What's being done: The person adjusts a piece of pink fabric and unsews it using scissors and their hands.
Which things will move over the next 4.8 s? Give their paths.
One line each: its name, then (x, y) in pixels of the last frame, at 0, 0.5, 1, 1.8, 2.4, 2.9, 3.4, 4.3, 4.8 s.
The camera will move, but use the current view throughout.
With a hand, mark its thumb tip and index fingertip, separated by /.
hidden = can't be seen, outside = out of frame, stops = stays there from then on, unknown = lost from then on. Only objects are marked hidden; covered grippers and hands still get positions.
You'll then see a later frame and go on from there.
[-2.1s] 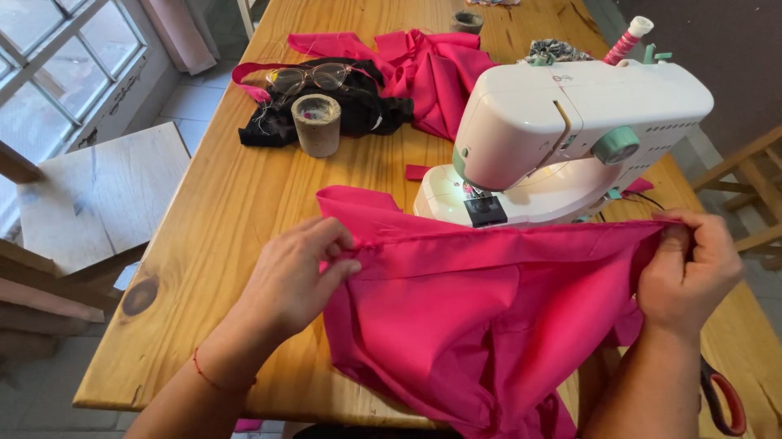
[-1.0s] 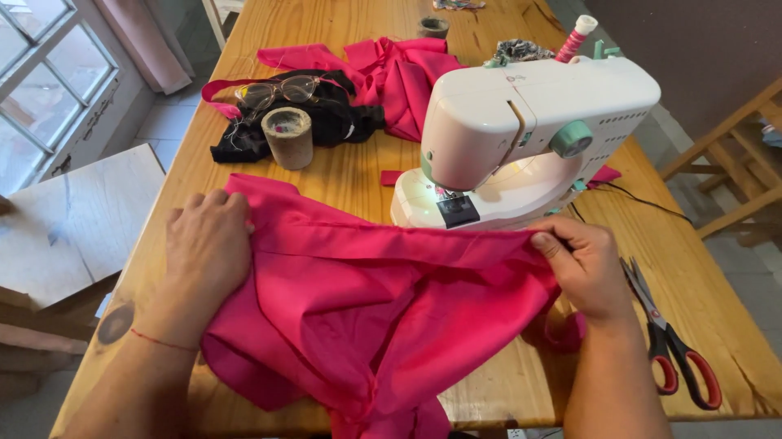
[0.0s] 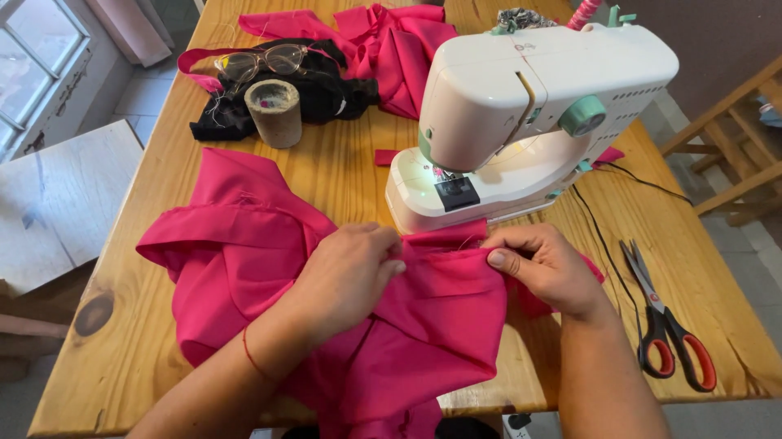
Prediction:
left hand: (396, 263)/(396, 257) (446, 265)/(454, 266) (444, 261)/(458, 268) (450, 279)/(455, 266) (449, 281)/(455, 269) (448, 278)/(456, 265) (451, 278)/(457, 267) (451, 273)/(457, 262) (455, 271)/(459, 258)
right hand: (484, 254)/(485, 272) (479, 239)/(472, 235) (462, 259)/(464, 262) (478, 251)/(481, 255) (458, 250)/(465, 263) (476, 254)/(478, 258) (459, 256)/(466, 264) (461, 266)/(458, 271) (468, 268)/(460, 272)

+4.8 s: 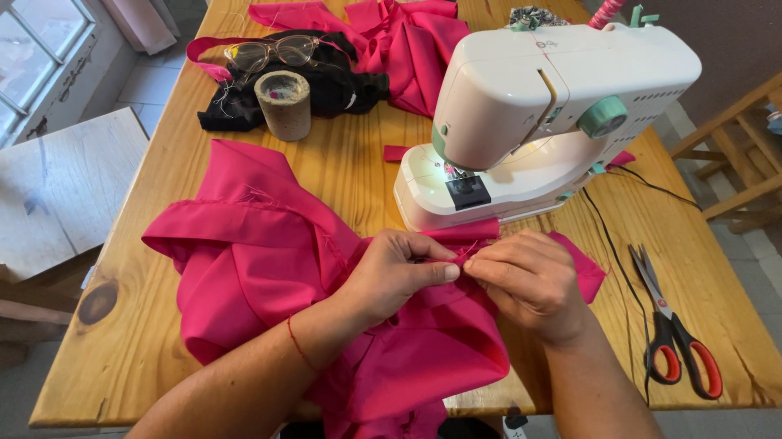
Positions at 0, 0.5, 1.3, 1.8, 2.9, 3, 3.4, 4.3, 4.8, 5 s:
left hand: (460, 271)/(464, 258) (461, 270)/(465, 257) (455, 273)/(461, 261) (451, 262)/(459, 266) (414, 254)/(396, 246) (407, 246)/(389, 247) (448, 277)/(440, 257) (436, 253)/(424, 249) (435, 256)/(436, 250) (431, 259)/(435, 257)
right hand: (474, 269)/(466, 272) (459, 268)/(466, 271) (457, 262)/(466, 267) (475, 251)/(482, 263) unknown

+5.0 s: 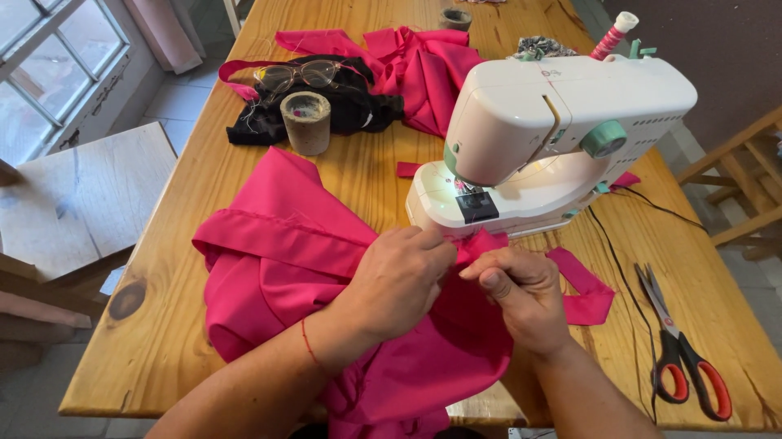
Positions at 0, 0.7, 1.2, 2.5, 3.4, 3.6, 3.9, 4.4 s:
left hand: (439, 272)/(443, 270) (445, 268)/(442, 251) (423, 251)/(421, 255) (419, 260)/(420, 262) (430, 273)/(433, 263) (434, 272)/(434, 263) (432, 272)/(433, 262) (432, 280)/(434, 271)
right hand: (484, 269)/(466, 270) (459, 262)/(473, 262) (467, 264)/(490, 295) (447, 273)/(447, 261) (458, 262)/(454, 263) (460, 260)/(456, 262) (458, 262)/(453, 263) (448, 267)/(448, 274)

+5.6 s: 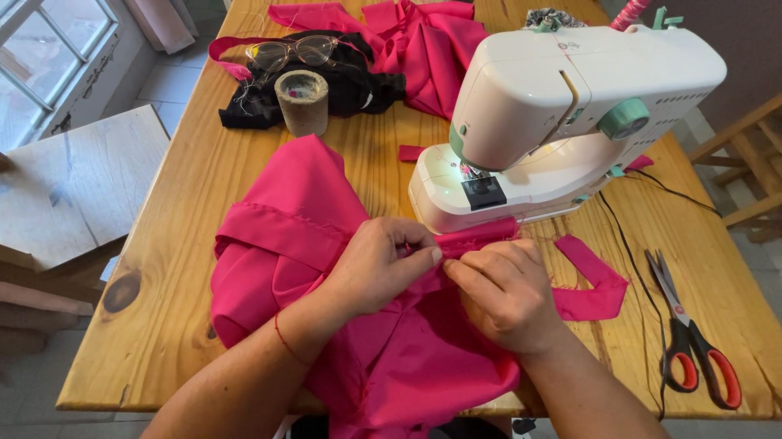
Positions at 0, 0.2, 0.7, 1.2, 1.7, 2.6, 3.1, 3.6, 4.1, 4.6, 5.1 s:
pink fabric garment: (364, 295) (362, 296) (365, 296) (365, 296) (366, 295) (367, 297) (359, 300) (257, 333) (345, 306) (356, 308) (356, 310)
black and red scissors: (683, 326) (683, 326) (683, 326) (683, 326) (683, 326) (683, 326) (683, 326) (536, 255) (690, 252) (548, 267) (537, 266)
left hand: (436, 253)/(439, 265) (434, 256)/(435, 266) (439, 251)/(435, 261) (447, 257)/(440, 255) (439, 264)/(442, 250) (451, 265)/(449, 254) (433, 264)/(434, 249) (310, 289)/(313, 286) (413, 281)/(407, 288) (431, 299)/(425, 302) (434, 300)/(416, 303)
right hand: (450, 264)/(445, 265) (454, 275)/(441, 273) (457, 280)/(445, 276) (447, 280)/(438, 259) (448, 256)/(447, 257) (455, 252)/(458, 270) (425, 261)/(426, 249) (507, 211)/(525, 200) (632, 237)/(633, 225) (476, 298)/(475, 293) (475, 294)/(467, 291)

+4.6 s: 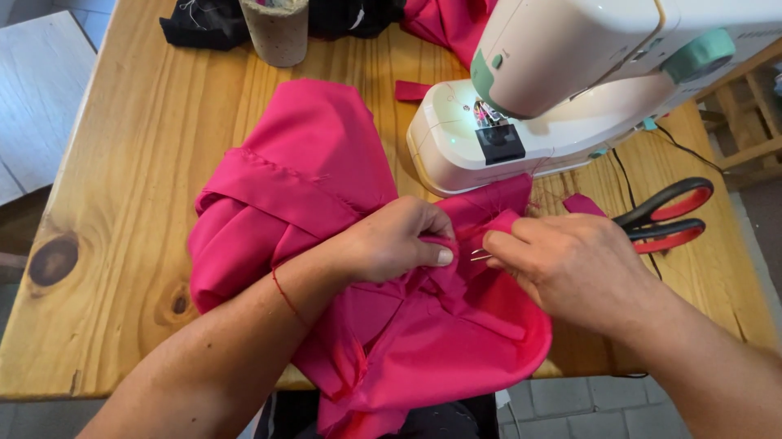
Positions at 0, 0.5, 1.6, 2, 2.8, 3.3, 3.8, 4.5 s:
black and red scissors: (599, 229) (583, 227) (591, 224) (594, 222) (598, 225) (607, 236) (587, 268) (565, 274)
left hand: (450, 259)/(444, 262) (453, 259)/(435, 263) (455, 257)/(430, 262) (452, 256)/(428, 261) (447, 255)/(422, 257) (453, 249)/(446, 254) (461, 240)/(464, 232) (456, 239)/(457, 249)
right hand: (503, 259)/(504, 254) (500, 254)/(492, 251) (516, 247)/(492, 247) (503, 242)/(487, 240) (501, 239)/(493, 248) (526, 241)/(494, 237) (458, 274)/(482, 250) (466, 289)/(471, 285)

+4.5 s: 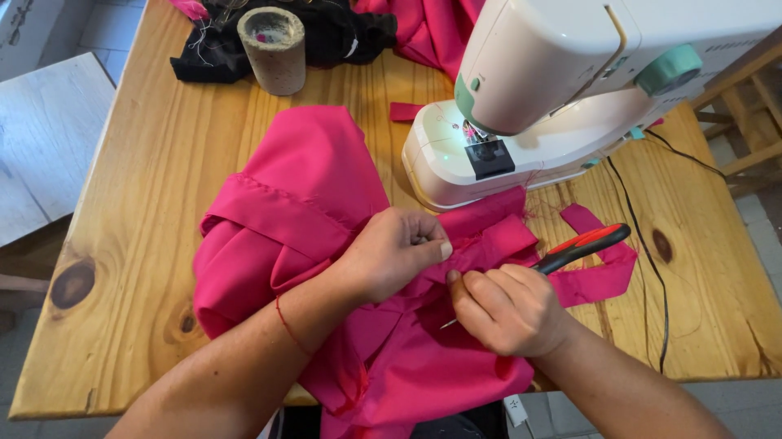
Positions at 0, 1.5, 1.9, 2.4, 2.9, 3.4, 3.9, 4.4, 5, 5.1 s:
black and red scissors: (535, 271) (521, 273) (523, 271) (524, 270) (533, 258) (530, 256) (529, 258) (538, 262) (555, 251) (558, 252)
left hand: (444, 245)/(446, 254) (443, 240)/(445, 256) (438, 260)/(442, 261) (431, 263)/(435, 261) (435, 262)/(440, 255) (451, 256)/(454, 249) (454, 257)/(459, 246) (462, 249)/(458, 247) (442, 264)/(445, 254) (442, 265)/(446, 255)
right hand: (448, 291)/(457, 288) (448, 281)/(449, 288) (448, 273)/(450, 285) (450, 271)/(452, 285) (457, 254)/(459, 247) (462, 241)/(459, 254) (467, 247)/(467, 257) (464, 254)/(466, 251) (472, 256)/(454, 241) (467, 260)/(457, 257)

